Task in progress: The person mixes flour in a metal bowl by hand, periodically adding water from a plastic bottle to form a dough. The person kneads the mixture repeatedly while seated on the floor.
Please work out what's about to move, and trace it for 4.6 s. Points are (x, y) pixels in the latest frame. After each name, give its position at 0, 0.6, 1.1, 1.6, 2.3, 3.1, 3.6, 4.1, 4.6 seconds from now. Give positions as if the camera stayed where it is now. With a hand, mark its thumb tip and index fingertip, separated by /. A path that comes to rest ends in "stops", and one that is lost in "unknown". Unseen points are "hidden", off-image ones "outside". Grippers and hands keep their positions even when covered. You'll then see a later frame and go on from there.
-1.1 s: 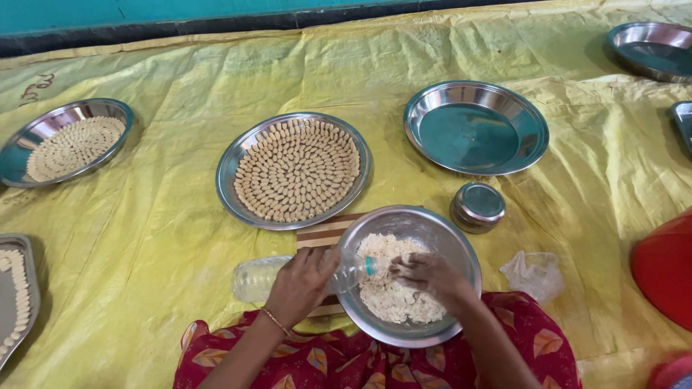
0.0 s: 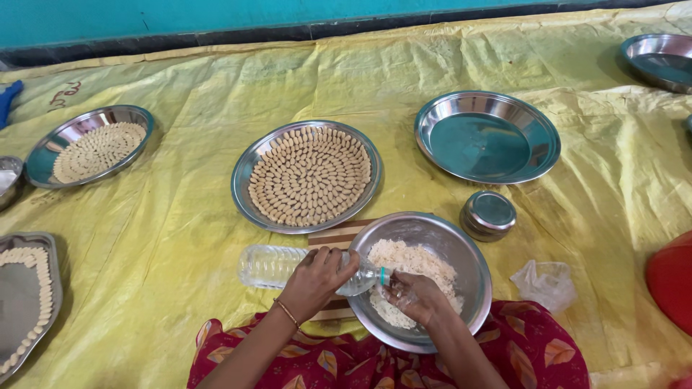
clear plastic water bottle: (308, 270) (277, 238) (247, 252) (245, 252) (245, 254) (243, 255) stops
left hand: (332, 275)/(353, 254) (294, 253)/(256, 223) (267, 243)/(219, 235) (270, 245)/(210, 239) (269, 248)/(206, 243) (266, 247)/(203, 243) stops
right hand: (397, 271)/(389, 273) (434, 278)/(433, 271) (424, 282)/(428, 278) (437, 275)/(435, 261) (440, 279)/(435, 262) (390, 310)/(405, 281) (410, 286)/(421, 277) (423, 277)/(426, 280) (427, 274)/(425, 267)

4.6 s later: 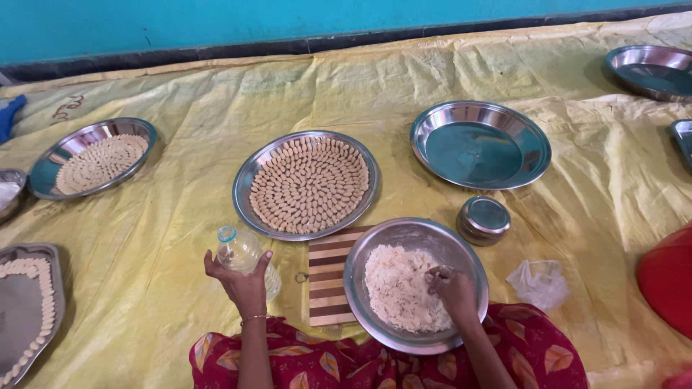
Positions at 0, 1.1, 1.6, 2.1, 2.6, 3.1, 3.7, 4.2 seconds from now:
right hand: (431, 282)/(429, 276) (437, 280)/(431, 282) (448, 268)/(430, 271) (437, 282)/(438, 264) (446, 276)/(434, 270) (435, 288)/(440, 289) (434, 285)/(437, 273) (439, 283)/(431, 265)

